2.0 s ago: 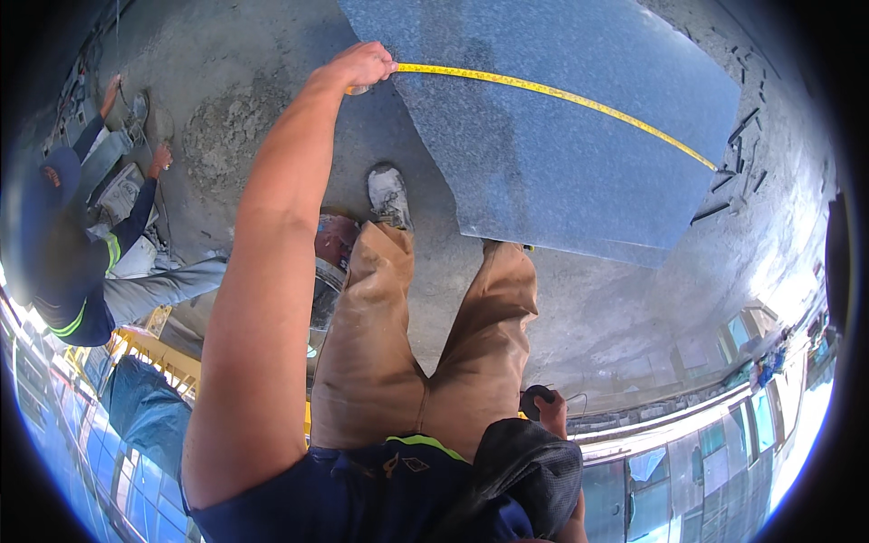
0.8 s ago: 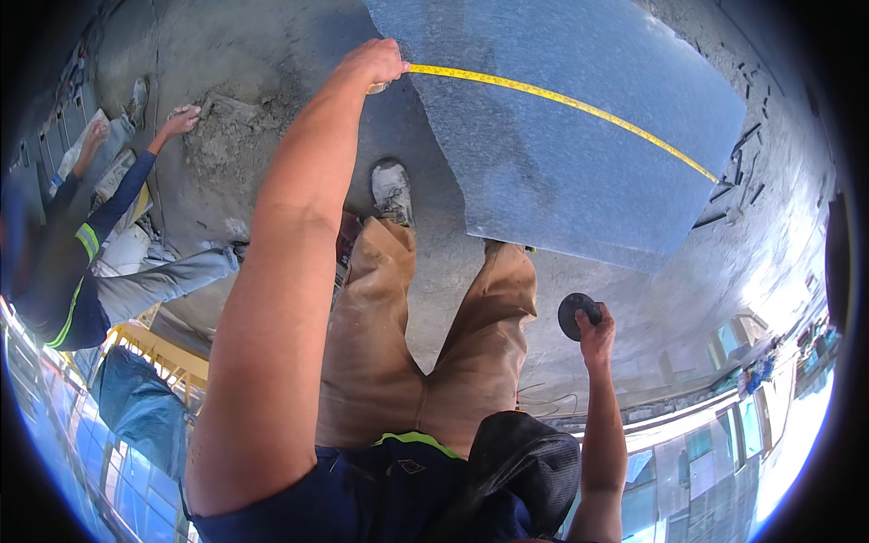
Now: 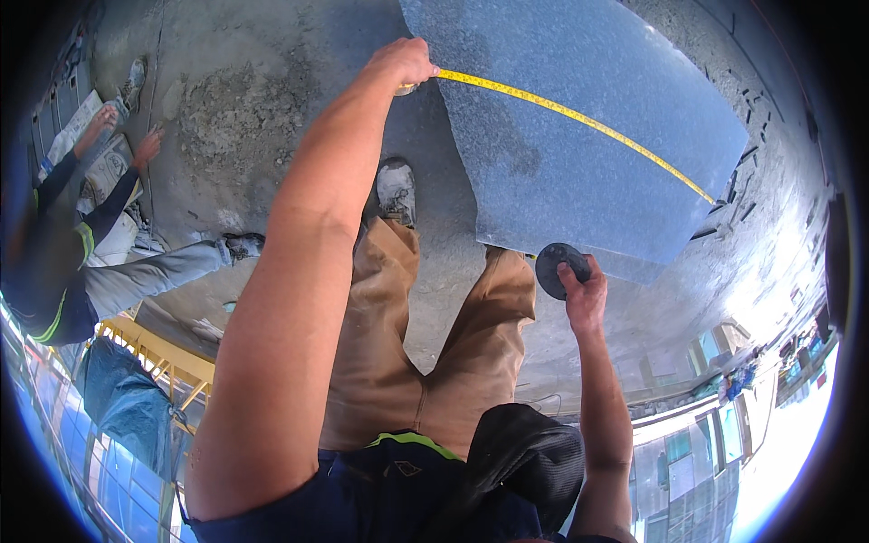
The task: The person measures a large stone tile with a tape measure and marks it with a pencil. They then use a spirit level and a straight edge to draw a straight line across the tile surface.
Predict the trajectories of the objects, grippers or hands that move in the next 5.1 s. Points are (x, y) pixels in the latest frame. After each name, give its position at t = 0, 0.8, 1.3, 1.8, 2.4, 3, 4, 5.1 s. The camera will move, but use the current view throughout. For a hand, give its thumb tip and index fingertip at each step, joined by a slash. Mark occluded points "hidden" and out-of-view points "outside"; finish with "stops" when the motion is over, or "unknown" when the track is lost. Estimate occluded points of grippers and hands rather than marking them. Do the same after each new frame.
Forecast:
yellow tape measure: (410, 80) (411, 82) (412, 78) (415, 85) (422, 85) stops
black round abrasive disc: (562, 270) (554, 226) (587, 197) (525, 149) (482, 95) (474, 75) stops
right hand: (565, 265)/(567, 263) (559, 218)/(561, 219) (593, 188)/(592, 188) (530, 139)/(535, 143) (483, 89)/(492, 91) (474, 70)/(485, 69) stops

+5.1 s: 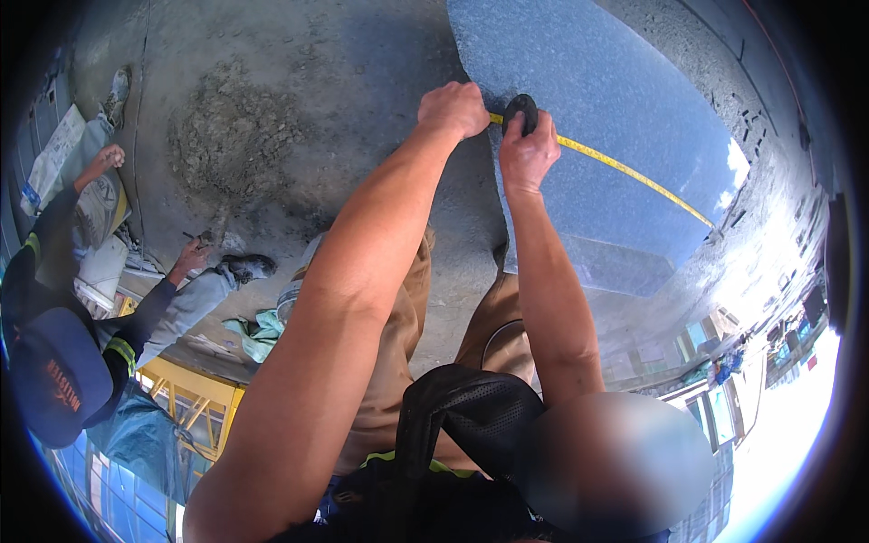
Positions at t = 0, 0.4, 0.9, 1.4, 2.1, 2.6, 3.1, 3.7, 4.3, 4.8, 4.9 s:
yellow tape measure: (467, 119) (468, 118) (462, 150) (456, 274) (453, 288) (454, 282) stops
left hand: (481, 113)/(468, 107) (481, 113)/(468, 108) (476, 146)/(464, 145) (473, 266)/(462, 272) (472, 282)/(459, 286) (470, 280)/(458, 282) (471, 281)/(460, 284) (469, 279)/(457, 282) stops

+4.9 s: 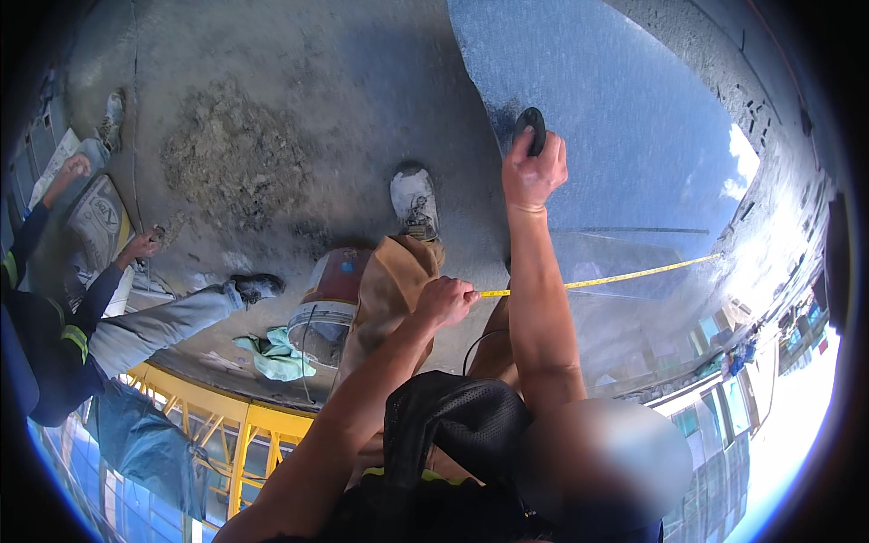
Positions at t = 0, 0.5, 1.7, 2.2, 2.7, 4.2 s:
yellow tape measure: (462, 299) (457, 301) (457, 300) (451, 299) (449, 300) (444, 302)
right hand: (531, 131)/(536, 138) (533, 127)/(539, 134) (532, 131)/(539, 137) (531, 132)/(535, 136) (531, 130)/(535, 136) (553, 124)/(557, 131)

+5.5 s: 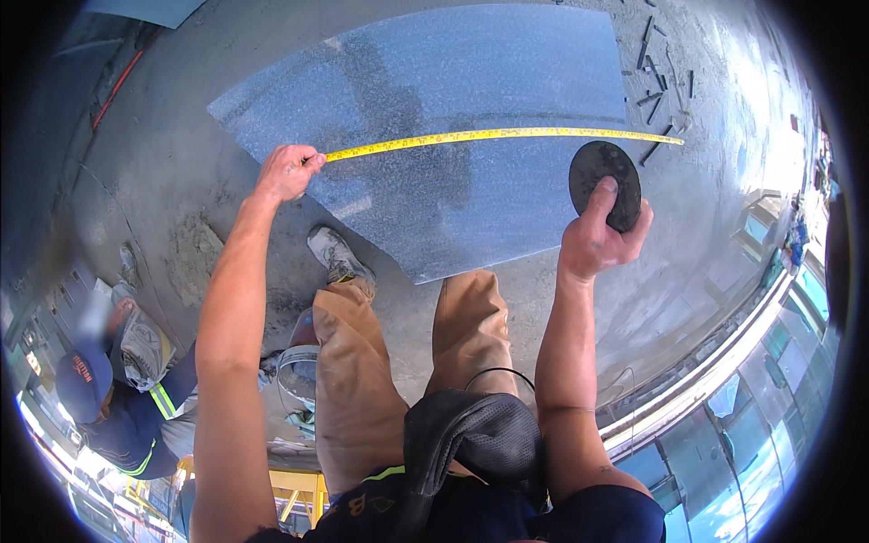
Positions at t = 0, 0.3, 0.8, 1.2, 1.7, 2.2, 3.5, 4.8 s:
yellow tape measure: (299, 174) (266, 159) (251, 136) (246, 116) (224, 125) (242, 138) (260, 124) (262, 124)
black round abrasive disc: (604, 186) (668, 190) (644, 156) (611, 132) (612, 124) (412, 55) (294, 88) (296, 88)
left hand: (321, 159)/(311, 169) (292, 137)/(279, 155) (273, 111)/(261, 131) (267, 96)/(254, 115) (246, 102)/(234, 121) (257, 114)/(252, 128) (264, 116)/(263, 122) (261, 120)/(266, 121)
right hand: (607, 181)/(616, 186) (673, 184)/(674, 192) (650, 147)/(653, 156) (617, 123)/(622, 135) (618, 113)/(625, 123) (410, 47)/(423, 48) (292, 85)/(300, 84) (295, 83)/(303, 85)

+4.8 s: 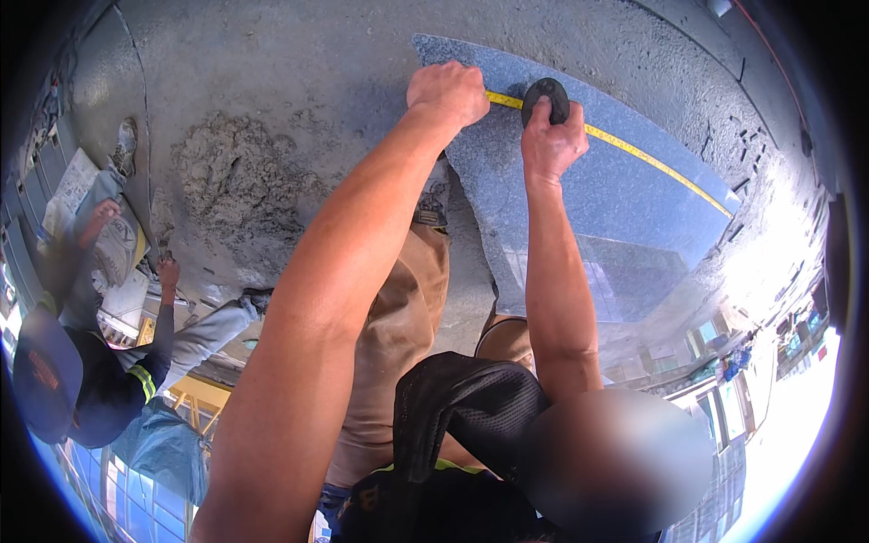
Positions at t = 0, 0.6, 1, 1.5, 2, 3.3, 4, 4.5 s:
yellow tape measure: (462, 98) (462, 98) (458, 192) (480, 304) (480, 305) hidden hidden hidden
left hand: (470, 97)/(464, 94) (471, 97)/(464, 93) (477, 187)/(463, 189) (499, 298)/(483, 302) (492, 296)/(485, 296) (486, 105)/(521, 98) (481, 108)/(515, 99) (483, 108)/(512, 99)

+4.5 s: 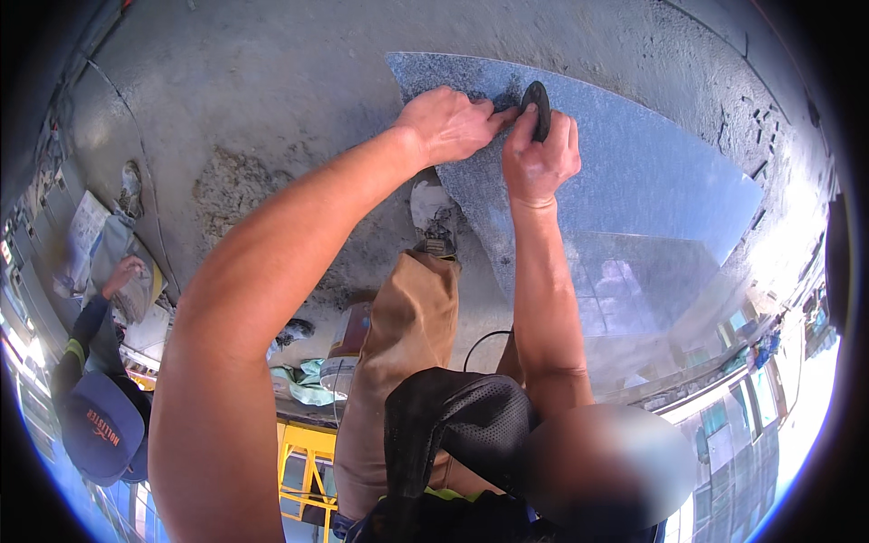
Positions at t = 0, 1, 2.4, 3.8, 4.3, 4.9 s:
black round abrasive disc: (535, 111) (534, 117) (618, 155) (773, 373) hidden hidden
left hand: (477, 126)/(509, 112) (475, 127)/(511, 110) (460, 173)/(504, 145) (394, 413)/(371, 394) (413, 460)/(413, 439) (357, 448)/(367, 437)
right hand: (533, 111)/(538, 122) (534, 115)/(537, 124) (623, 147)/(623, 163) (784, 375)/(788, 359) unknown

